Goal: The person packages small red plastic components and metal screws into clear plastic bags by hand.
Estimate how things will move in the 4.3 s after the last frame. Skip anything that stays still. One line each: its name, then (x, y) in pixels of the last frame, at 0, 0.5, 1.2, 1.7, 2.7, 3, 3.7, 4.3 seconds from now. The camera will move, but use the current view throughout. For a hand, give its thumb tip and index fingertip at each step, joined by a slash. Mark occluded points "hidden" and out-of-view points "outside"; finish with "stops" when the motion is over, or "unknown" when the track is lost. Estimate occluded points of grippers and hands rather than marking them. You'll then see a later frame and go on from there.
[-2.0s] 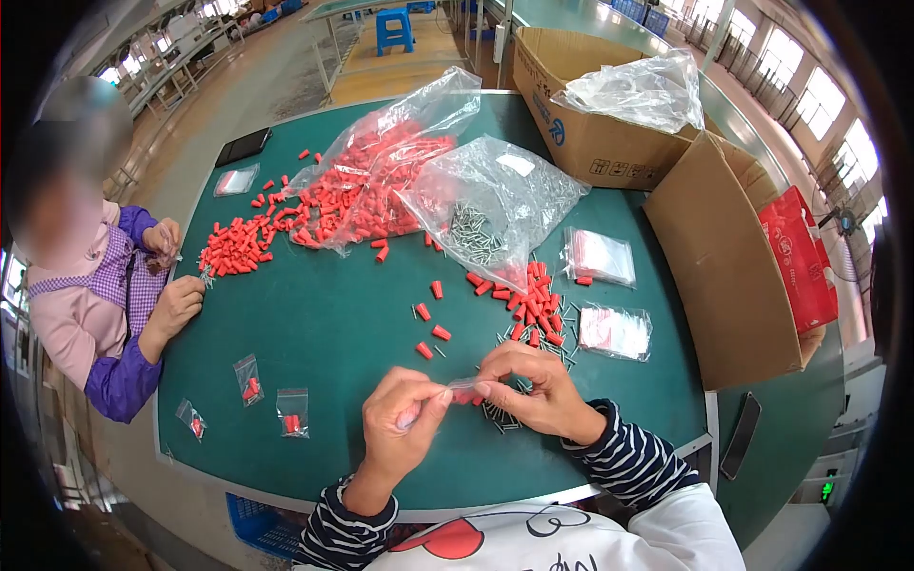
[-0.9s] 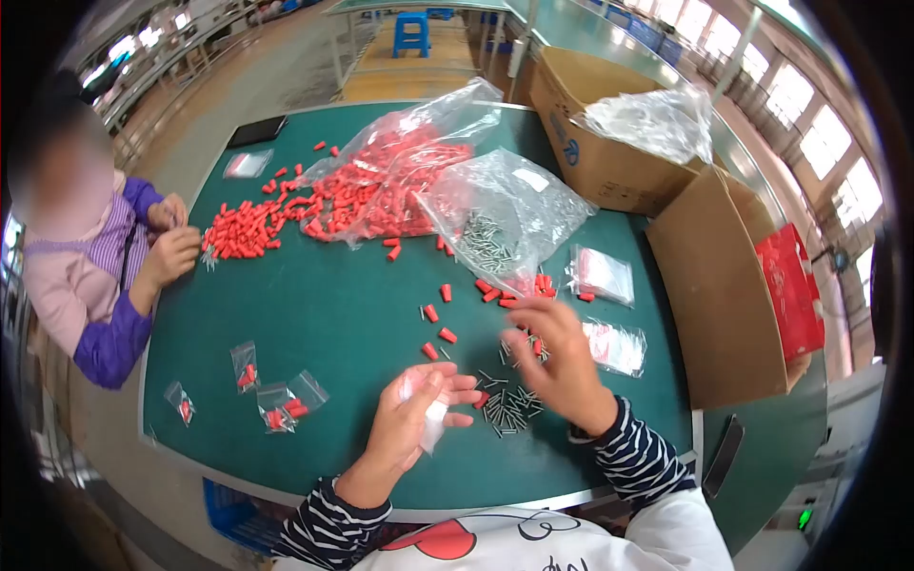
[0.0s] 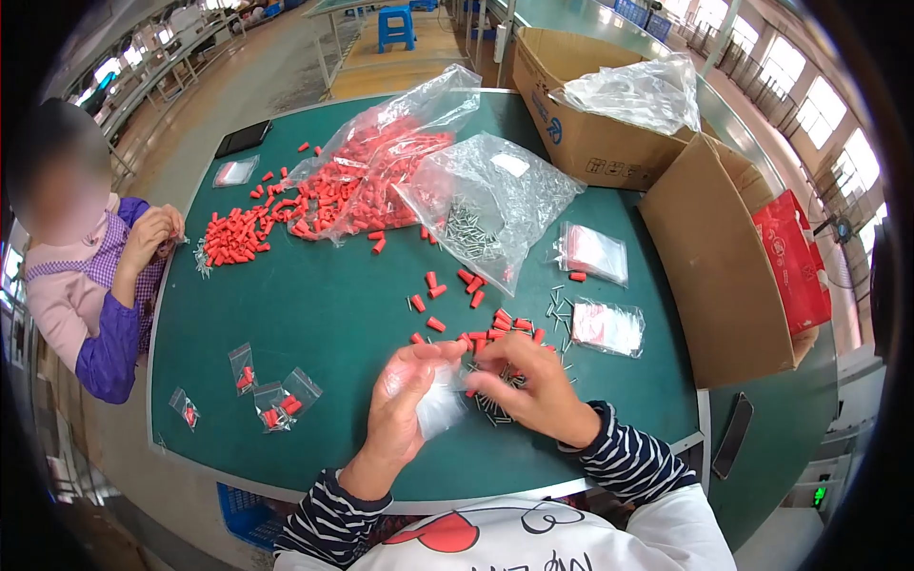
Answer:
small clear zip bag: hidden (460, 354) (458, 366) (470, 397) (468, 393) (464, 383) (469, 399) (486, 448)
bunch of empty zip bags: (436, 404) (412, 400) (406, 398) (411, 402) (424, 409) (412, 401) (429, 421) (452, 449)
left hand: (430, 365)/(437, 349) (400, 349)/(413, 337) (439, 373)/(431, 365) (455, 386)/(450, 381) (458, 400)/(457, 394) (446, 389)/(446, 387) (454, 408)/(451, 396) (492, 473)/(498, 429)
right hand: (473, 386)/(481, 365) (486, 361)/(479, 362) (479, 369)/(474, 353) (476, 383)/(473, 375) (477, 400)/(482, 392) (473, 400)/(479, 391) (489, 432)/(476, 411) (513, 466)/(494, 457)

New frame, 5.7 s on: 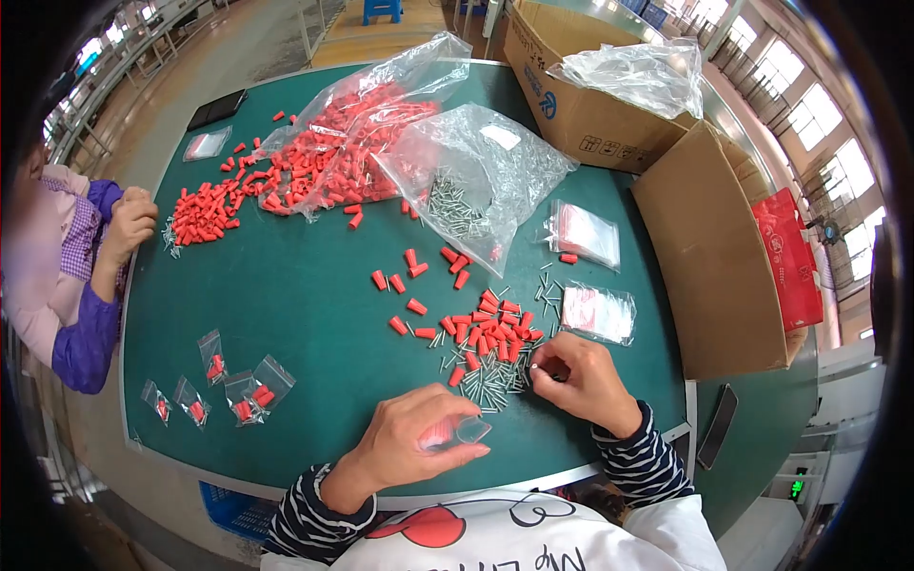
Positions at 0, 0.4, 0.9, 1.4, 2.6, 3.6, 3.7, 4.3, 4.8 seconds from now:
small clear zip bag: (470, 430) (470, 429) (461, 407) (459, 405) (438, 392) (437, 385) (429, 391) (446, 384) (447, 382)
bunch of empty zip bags: (437, 434) (438, 433) (431, 418) (429, 416) (415, 402) (407, 398) (400, 399) (387, 405) (396, 407)
pinch of metal screws: (536, 367) (541, 378) (510, 398) hidden hidden hidden hidden hidden hidden
pinch of red plastic caps: hidden hidden hidden (482, 343) (447, 376) (435, 386) (430, 389) hidden hidden
left hand: (483, 449)/(474, 415) (483, 448)/(476, 411) (475, 433)/(462, 388) (473, 427)/(459, 386) (460, 409)/(444, 372) (456, 402)/(428, 372) (460, 403)/(418, 383) (437, 390)/(427, 381) (443, 386)/(436, 380)
right hand: (539, 373)/(542, 364) (548, 386)/(548, 375) (514, 407)/(517, 397) (504, 359)/(493, 337) (477, 377)/(471, 359) (474, 398)/(457, 371) (462, 411)/(448, 385) (467, 392)/(466, 382) (472, 383)/(472, 379)

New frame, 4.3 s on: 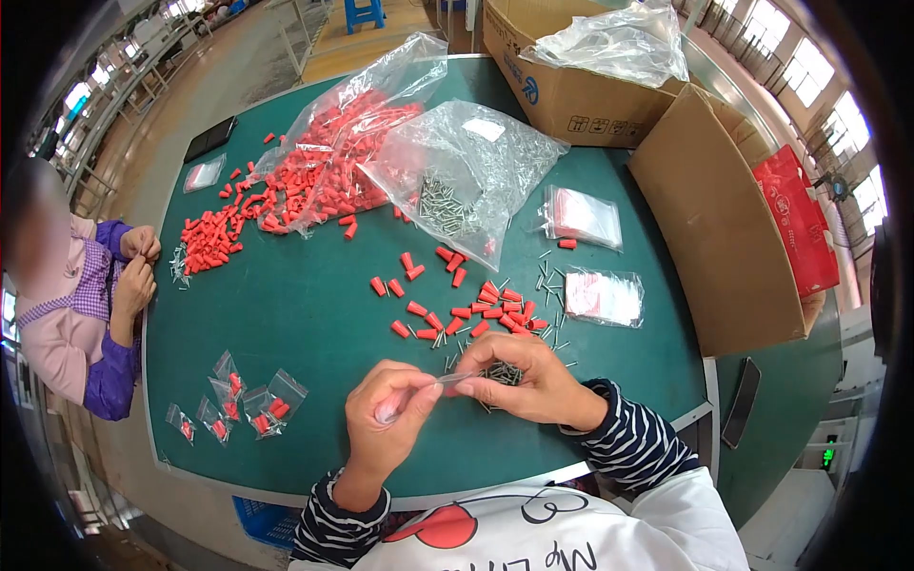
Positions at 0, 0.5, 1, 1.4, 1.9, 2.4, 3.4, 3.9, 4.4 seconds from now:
small clear zip bag: (454, 383) (455, 380) (445, 330) (277, 363) stops
small clear zip bag: hidden hidden hidden hidden (455, 395) (485, 372) (461, 362) (453, 356) (464, 357)
bunch of empty zip bags: (390, 408) (398, 410) (400, 394) (391, 406) (420, 385) (424, 378) (420, 390) (396, 381) (400, 384)
left hand: (437, 389)/(427, 382) (443, 385)/(435, 380) (404, 362)/(412, 348) (384, 365)/(412, 346) (440, 361)/(457, 346) (466, 361)/(467, 348) (457, 373)/(452, 365) (428, 360)/(428, 360) (453, 386)/(440, 341)
right hand: (466, 390)/(464, 380) (469, 381)/(469, 376) (446, 339)/(445, 333) (427, 387)/(419, 359) (453, 377)/(452, 369) (483, 347)/(485, 341) (476, 369)/(475, 361) (478, 374)/(470, 362) (481, 385)/(465, 370)

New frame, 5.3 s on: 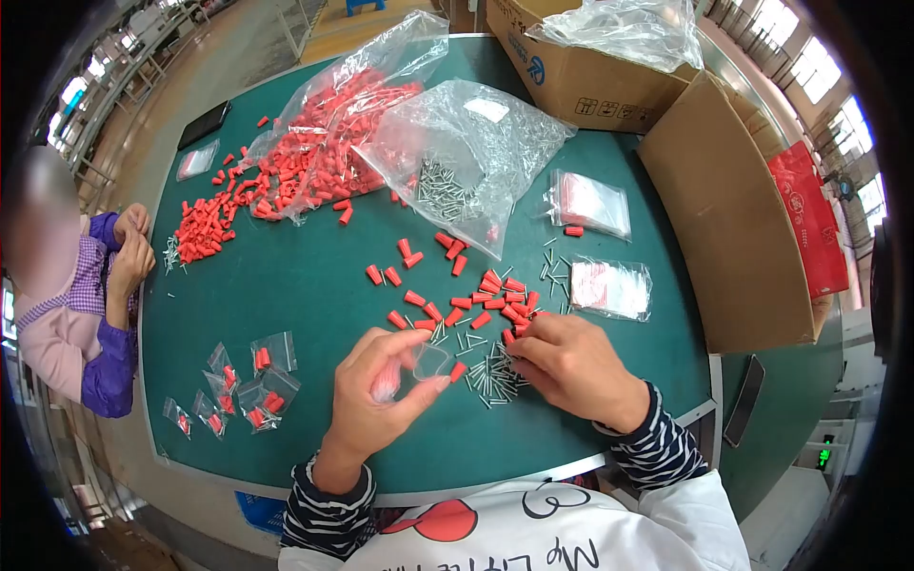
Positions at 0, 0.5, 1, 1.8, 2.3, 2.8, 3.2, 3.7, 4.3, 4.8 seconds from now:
small clear zip bag: (430, 363) (443, 366) (456, 370) (463, 372) (467, 375) (467, 376) (464, 377) (403, 341) (425, 347) (430, 357)
bunch of empty zip bags: (387, 381) (400, 386) (416, 390) (425, 390) (427, 391) (426, 393) (426, 392) (350, 368) (381, 373) (395, 375)
pinch of metal screws: hidden (500, 343) (500, 337) (471, 363) (460, 377) (460, 378) (458, 377) hidden hidden hidden
pinch of red plastic caps: hidden hidden hidden hidden hidden hidden hidden hidden (456, 311) (428, 355)
left hand: (435, 382)/(424, 333) (447, 386)/(436, 342) (458, 392)/(448, 350) (471, 397)/(457, 353) (471, 398)/(460, 353) (472, 401)/(459, 354) (472, 397)/(458, 351) (404, 362)/(376, 316) (429, 372)/(405, 326) (436, 376)/(418, 330)
right hand: (521, 366)/(516, 350) (508, 356)/(509, 346) (502, 353)/(501, 342) (477, 373)/(468, 364) (477, 391)/(462, 367) (479, 384)/(459, 365) (479, 383)/(455, 366) (495, 374)/(471, 352) (461, 320)/(448, 305) (449, 378)/(417, 356)

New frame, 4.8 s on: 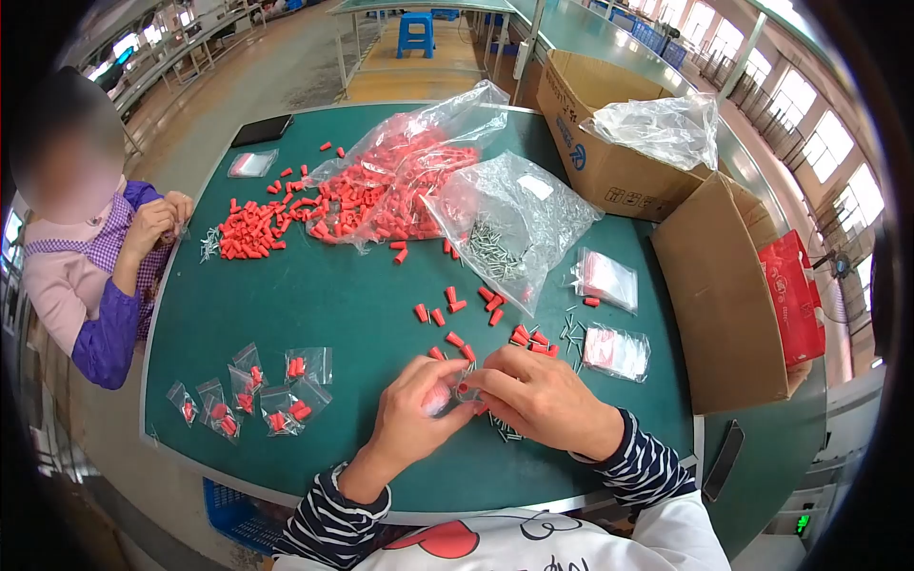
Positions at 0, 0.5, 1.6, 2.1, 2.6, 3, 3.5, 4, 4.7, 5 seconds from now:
small clear zip bag: (464, 390) (456, 393) (475, 394) (412, 365) (316, 384) stops
small clear zip bag: hidden hidden hidden hidden (450, 410) (463, 398) (489, 403) (484, 392) stops
bunch of empty zip bags: (436, 400) (426, 399) (427, 410) (433, 413) (438, 416) (433, 410) (428, 403) (430, 411) (442, 417) (446, 413)
pinch of red plastic caps: (464, 387) (456, 397) hidden hidden (309, 387) stops
left hand: (470, 405)/(464, 364) (477, 408)/(447, 389) (470, 398)/(470, 387) (436, 363)/(453, 356) (440, 376)/(465, 372) (424, 360)/(445, 356) (475, 392)/(477, 386) (480, 408)/(467, 399) (488, 414)/(474, 408) (486, 409)/(482, 398)
right hand: (489, 405)/(470, 381) (480, 413)/(476, 387) (490, 395)/(491, 390) (456, 385)/(441, 361) (453, 409)/(462, 402) (469, 394)/(468, 386) (495, 400)/(494, 394) (503, 400)/(499, 389) (490, 411)/(489, 399) (496, 402)/(495, 391)

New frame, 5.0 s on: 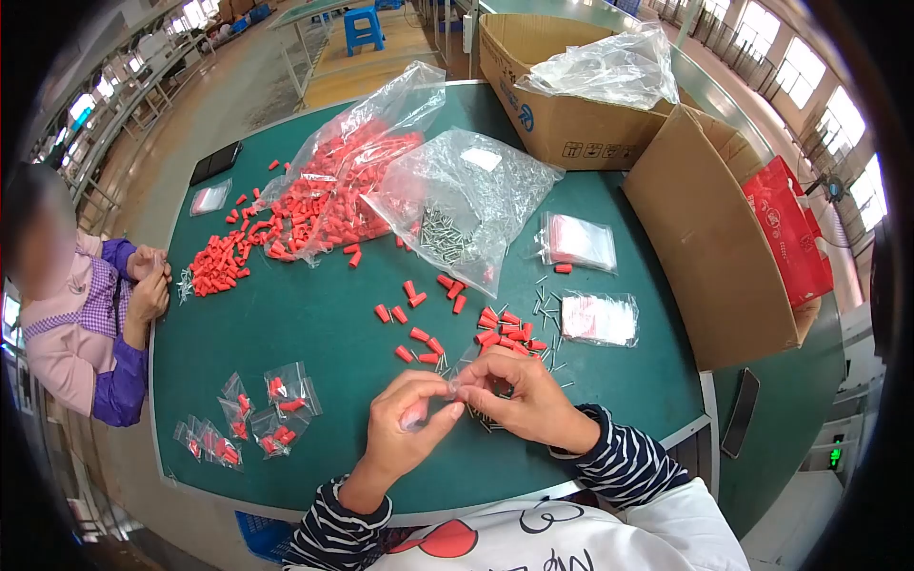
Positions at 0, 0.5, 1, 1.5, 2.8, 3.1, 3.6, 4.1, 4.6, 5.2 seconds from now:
small clear zip bag: (451, 387) (446, 385) (445, 381) (440, 386) (441, 410) (441, 405) (449, 399) (424, 394) stops
bunch of empty zip bags: (414, 414) (391, 407) (410, 413) (405, 420) (406, 427) (408, 420) (415, 415) (392, 412) stops
left hand: (456, 404)/(449, 394) (434, 393)/(429, 387) (448, 400)/(447, 394) (438, 401)/(430, 398) (446, 432)/(436, 390) (448, 427)/(437, 386) (456, 420)/(443, 379) (432, 413)/(417, 372) (443, 414)/(429, 376) (438, 408)/(419, 372)
right hand: (461, 397)/(460, 385) (456, 401)/(463, 393) (451, 399)/(454, 375) (466, 413)/(452, 397) (480, 370)/(477, 363) (480, 369)/(481, 362) (476, 387)/(476, 379) (485, 369)/(484, 360) (442, 394)/(443, 385) (437, 348)/(436, 336)

